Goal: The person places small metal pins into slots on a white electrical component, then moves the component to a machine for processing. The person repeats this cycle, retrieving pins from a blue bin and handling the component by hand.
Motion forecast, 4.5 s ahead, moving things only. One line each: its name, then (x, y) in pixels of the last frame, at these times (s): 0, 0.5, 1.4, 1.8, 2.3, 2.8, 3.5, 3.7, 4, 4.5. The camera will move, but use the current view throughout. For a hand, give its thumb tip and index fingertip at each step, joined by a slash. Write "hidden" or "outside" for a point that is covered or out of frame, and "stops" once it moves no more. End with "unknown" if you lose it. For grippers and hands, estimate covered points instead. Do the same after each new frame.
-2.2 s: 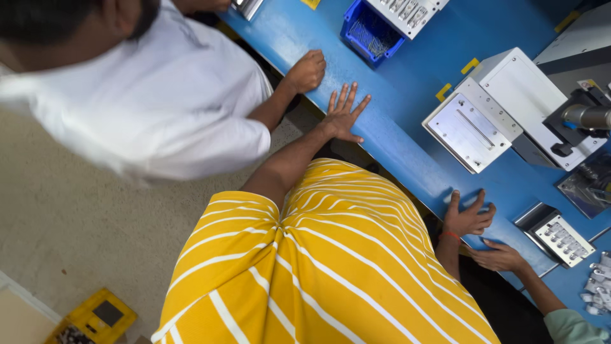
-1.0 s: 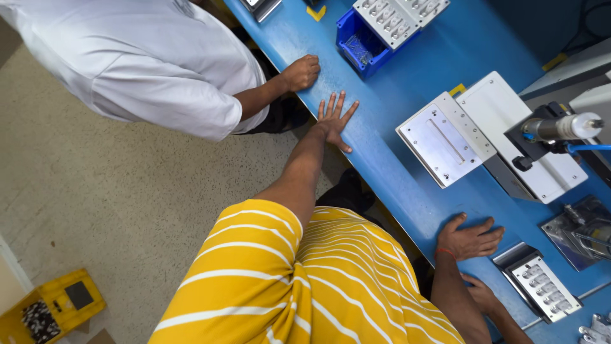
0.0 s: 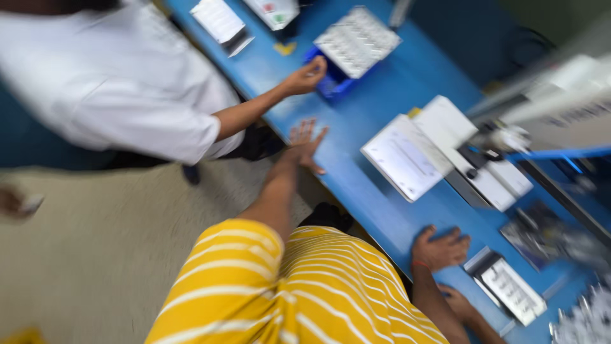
metal fixture plate holding five white components: (513, 291) (513, 291) (513, 291) (513, 291) (513, 291) (544, 331) outside outside outside outside
left hand: (320, 176)/(325, 126) (338, 168)/(345, 115) (358, 164)/(377, 115) (356, 159)/(377, 112) (349, 163)/(364, 116) (345, 172)/(359, 124) (342, 172)/(355, 123) (341, 172)/(354, 123) (343, 173)/(356, 124) (342, 176)/(356, 128)
right hand: (432, 224)/(460, 226) (456, 228)/(482, 232) (472, 248)/(497, 255) (467, 246)/(491, 254) (498, 310)/(495, 311) (529, 326)/(522, 318) outside outside outside outside

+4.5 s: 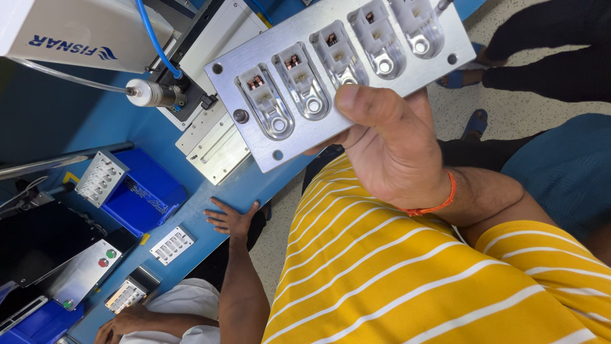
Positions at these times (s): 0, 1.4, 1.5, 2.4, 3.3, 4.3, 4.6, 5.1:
metal fixture plate holding five white components: (339, 75) (371, 61) (363, 66) (339, 75) (330, 74) (306, 100) (296, 100) (259, 141)
left hand: (259, 204)/(210, 201) (266, 206)/(218, 204) (268, 205)/(220, 203) (273, 203)/(226, 201) (275, 202)/(229, 203) (285, 199)/(239, 201) (288, 196)/(241, 199) (295, 199)/(247, 199)
right hand: (353, 95)/(347, 38) (353, 106)/(377, 46) (351, 109)/(374, 58) (330, 116)/(335, 91) (320, 125)/(331, 81) (319, 108)/(288, 83) (310, 102)/(280, 76) (266, 150)/(264, 140)

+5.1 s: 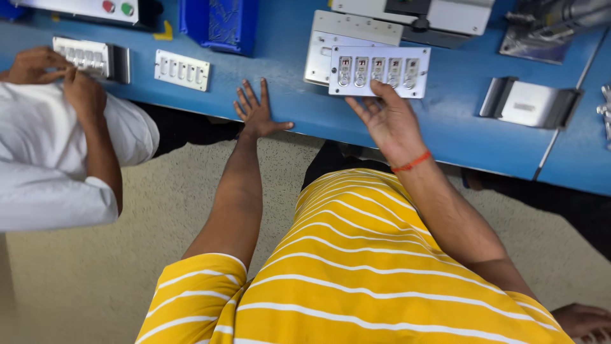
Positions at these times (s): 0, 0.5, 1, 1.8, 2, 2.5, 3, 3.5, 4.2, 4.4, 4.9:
metal fixture plate holding five white components: (379, 72) (346, 68) (348, 65) (347, 76) stops
left hand: (292, 128)/(260, 79) (293, 133)/(262, 84) (293, 131)/(261, 82) (292, 128)/(260, 78) (290, 125)/(258, 73) (284, 121)/(249, 73) (265, 128)/(235, 75) (271, 133)/(246, 77) (271, 135)/(245, 79) stops
right hand: (376, 85)/(377, 74) (345, 78)/(344, 76) (352, 72)/(343, 76) (361, 74)/(351, 76) (387, 94)/(384, 93) unknown

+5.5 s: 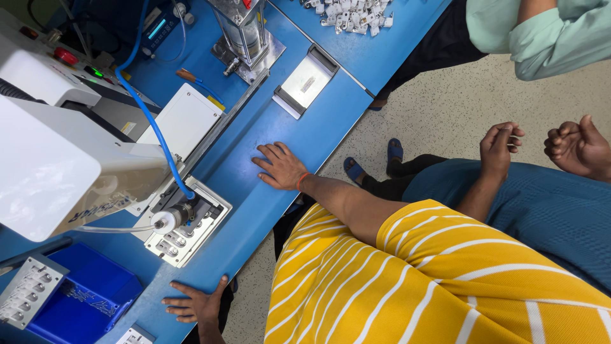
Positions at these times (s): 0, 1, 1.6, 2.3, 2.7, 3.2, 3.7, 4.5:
left hand: (227, 277)/(168, 284) (227, 277)/(168, 284) (225, 276)/(165, 283) (223, 272)/(161, 278) (219, 265)/(157, 274) (220, 262)/(156, 273) (220, 264)/(154, 276) (217, 263)/(169, 264)
right hand: (259, 176)/(254, 158) (259, 175)/(254, 158) (258, 174)/(252, 157) (257, 170)/(251, 151) (257, 167)/(251, 148) (256, 163)/(250, 145) (254, 163)/(247, 147) (253, 154)/(247, 136)

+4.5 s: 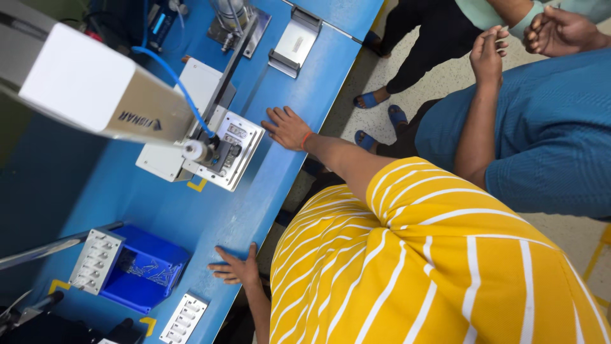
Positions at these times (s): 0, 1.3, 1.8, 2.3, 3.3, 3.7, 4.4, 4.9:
white five-slot plate: (183, 319) (183, 319) (183, 319) (183, 319) (294, 78) (292, 64) (283, 65) (283, 65)
white five-slot plate: hidden outside outside outside outside outside outside (201, 279)
bunch of small metal pins: hidden hidden hidden hidden (213, 284) (228, 267) (236, 255) (233, 263)
left hand: (255, 244)/(213, 249) (172, 255)/(144, 250) (158, 246)/(155, 243) (122, 300)/(129, 299) (199, 283)/(201, 278) (209, 277)/(209, 270) (229, 261)/(220, 250) (218, 271)/(217, 256)
right hand: (270, 136)/(263, 122) (282, 158)/(259, 120) (280, 158)/(259, 122) (223, 271)/(194, 278) (302, 74)/(296, 58) (297, 62)/(299, 44) (263, 147)/(262, 139) (238, 251)/(221, 251)

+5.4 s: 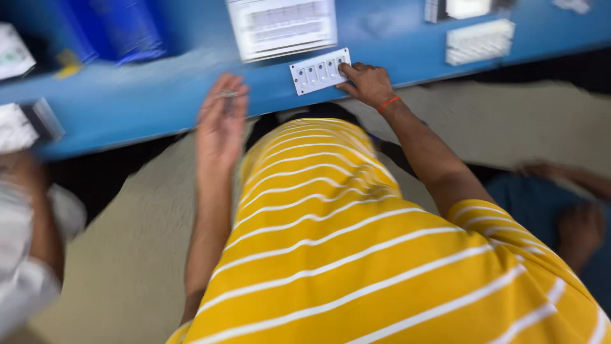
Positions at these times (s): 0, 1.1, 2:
white five-slot plate: (321, 72) (421, 52) (421, 52)
bunch of small metal pins: (227, 95) (294, 83) (275, 76)
left hand: (222, 98)/(225, 79) (289, 83)/(296, 75) (271, 75)/(281, 67)
right hand: (339, 88)/(344, 70) (310, 82)/(303, 63) (328, 22)/(330, 15)

